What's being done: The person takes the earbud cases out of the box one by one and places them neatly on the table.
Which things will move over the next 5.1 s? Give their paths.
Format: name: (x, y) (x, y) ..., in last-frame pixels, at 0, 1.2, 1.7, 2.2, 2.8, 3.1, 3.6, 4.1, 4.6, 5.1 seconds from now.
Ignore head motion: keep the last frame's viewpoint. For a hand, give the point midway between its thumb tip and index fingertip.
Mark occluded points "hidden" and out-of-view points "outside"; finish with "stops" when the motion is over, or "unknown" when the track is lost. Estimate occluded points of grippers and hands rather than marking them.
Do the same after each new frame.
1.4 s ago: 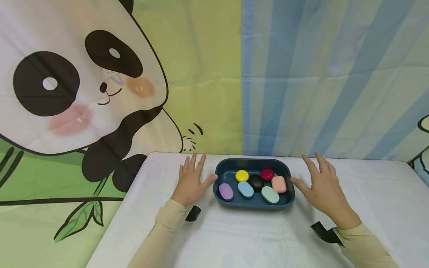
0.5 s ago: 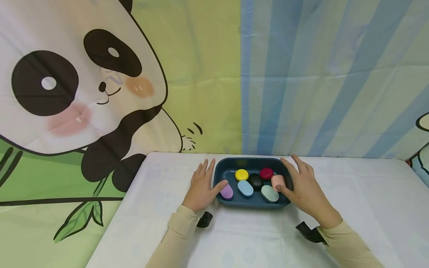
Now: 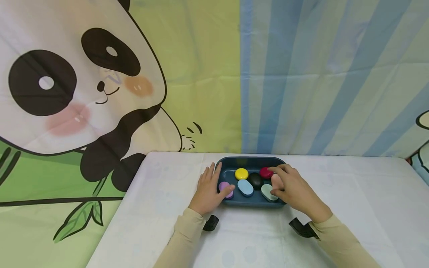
mint green oval earbud case: (269, 192) (268, 192) (267, 187) (268, 181) (277, 176) (283, 172) (295, 167) (300, 169) (301, 173) (301, 174)
right hand: (268, 181) (269, 193) (265, 188) (265, 183) (274, 177) (281, 172) (294, 168) (299, 170) (300, 173) (300, 174)

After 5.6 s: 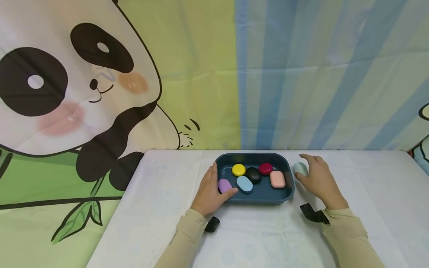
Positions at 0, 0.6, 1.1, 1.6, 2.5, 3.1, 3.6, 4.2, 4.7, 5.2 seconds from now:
light blue oval earbud case: (245, 184) (245, 184) (245, 184) (245, 184) (243, 184) (244, 182) (251, 178) (262, 173) (280, 166) (293, 163)
right hand: (299, 165) (284, 163) (264, 168) (249, 176) (241, 187) (243, 185) (249, 180) (261, 174) (279, 167) (292, 164)

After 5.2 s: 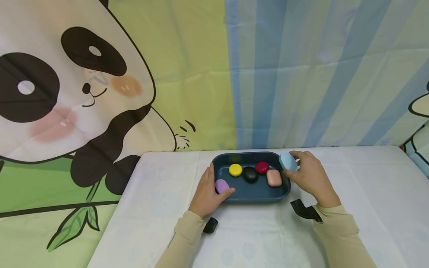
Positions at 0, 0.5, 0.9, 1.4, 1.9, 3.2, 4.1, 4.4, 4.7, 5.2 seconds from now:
light blue oval earbud case: (288, 162) (302, 159) (309, 159) (311, 162) (311, 166) hidden (310, 167) stops
right hand: (287, 163) (303, 159) (310, 159) (313, 163) (313, 167) (291, 159) (235, 176) (227, 181) (222, 185) (219, 189)

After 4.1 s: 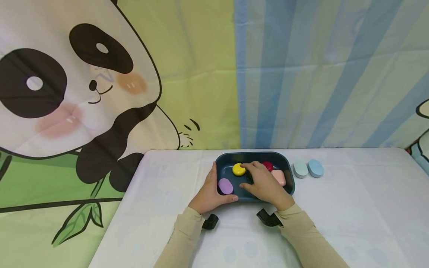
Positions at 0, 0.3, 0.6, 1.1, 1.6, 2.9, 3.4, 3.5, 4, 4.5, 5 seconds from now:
purple oval earbud case: (225, 186) (225, 186) (225, 186) (226, 186) (228, 182) (255, 171) (275, 168) (278, 167) (298, 165) (317, 165) (329, 165)
right hand: (239, 176) (230, 180) (225, 184) (223, 188) (225, 184) (252, 172) (272, 168) (277, 168) (297, 166) (316, 166) (328, 165)

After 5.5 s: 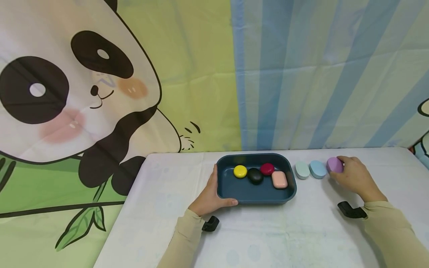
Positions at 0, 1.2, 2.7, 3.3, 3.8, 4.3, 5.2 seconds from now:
right hand: (333, 166) (329, 162) (278, 171) (276, 178) (277, 181) (276, 185) (276, 177)

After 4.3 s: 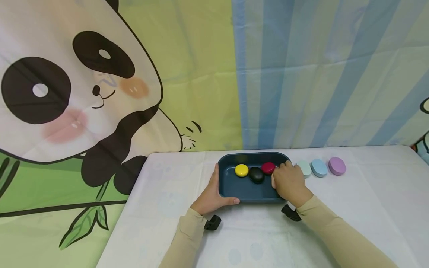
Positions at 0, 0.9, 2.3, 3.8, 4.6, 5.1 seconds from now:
pink square earbud case: (274, 180) (275, 174) (308, 176) (304, 189) (305, 190) hidden
right hand: (277, 184) (277, 176) (309, 178) (304, 189) (304, 186) (292, 176)

